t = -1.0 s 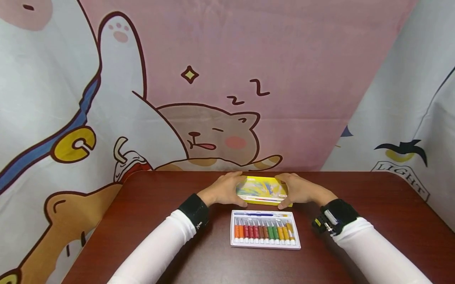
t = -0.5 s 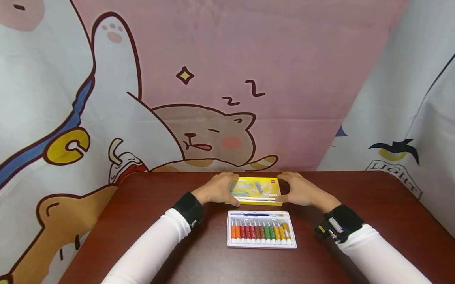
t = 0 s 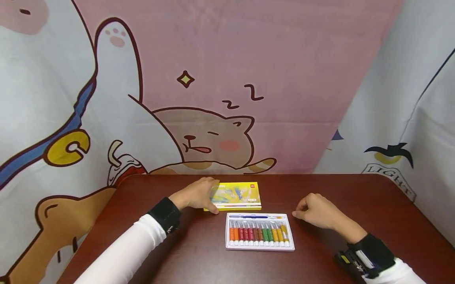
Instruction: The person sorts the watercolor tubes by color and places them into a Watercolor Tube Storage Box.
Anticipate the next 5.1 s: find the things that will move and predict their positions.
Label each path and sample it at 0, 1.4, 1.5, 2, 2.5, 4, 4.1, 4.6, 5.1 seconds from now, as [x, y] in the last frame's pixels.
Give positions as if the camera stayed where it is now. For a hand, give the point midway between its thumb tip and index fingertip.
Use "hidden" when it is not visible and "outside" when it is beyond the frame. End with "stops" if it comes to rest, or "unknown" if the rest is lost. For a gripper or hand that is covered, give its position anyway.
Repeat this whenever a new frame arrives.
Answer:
yellow watercolor box sleeve: [235, 196] [206, 203] [203, 203] [198, 211] [197, 211] [212, 218] stops
white tray of watercolor tubes: [259, 231] [269, 231] [273, 231] [287, 227] [287, 227] [276, 224] stops
left hand: [218, 198] [188, 207] [187, 208] [177, 205] [168, 211] [184, 217] stops
right hand: [294, 218] [299, 232] [303, 233] [318, 231] [317, 234] [306, 231] stops

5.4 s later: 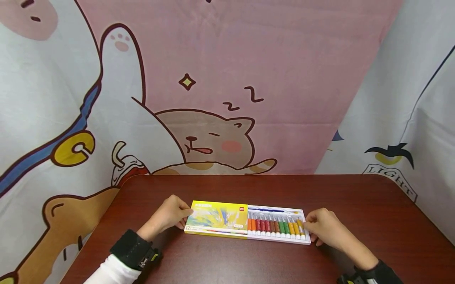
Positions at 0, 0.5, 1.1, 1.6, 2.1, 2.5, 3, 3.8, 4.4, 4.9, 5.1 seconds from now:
yellow watercolor box sleeve: [218, 219] [219, 219] [222, 220] [226, 220] [228, 220] [229, 221] [230, 220] [232, 220] stops
left hand: [190, 217] [192, 218] [195, 218] [198, 218] [200, 218] [201, 218] [202, 219] [204, 219] [205, 220] stops
right hand: [305, 230] [305, 229] [302, 231] [300, 231] [299, 230] [298, 230] [296, 229] [292, 227] [287, 226] stops

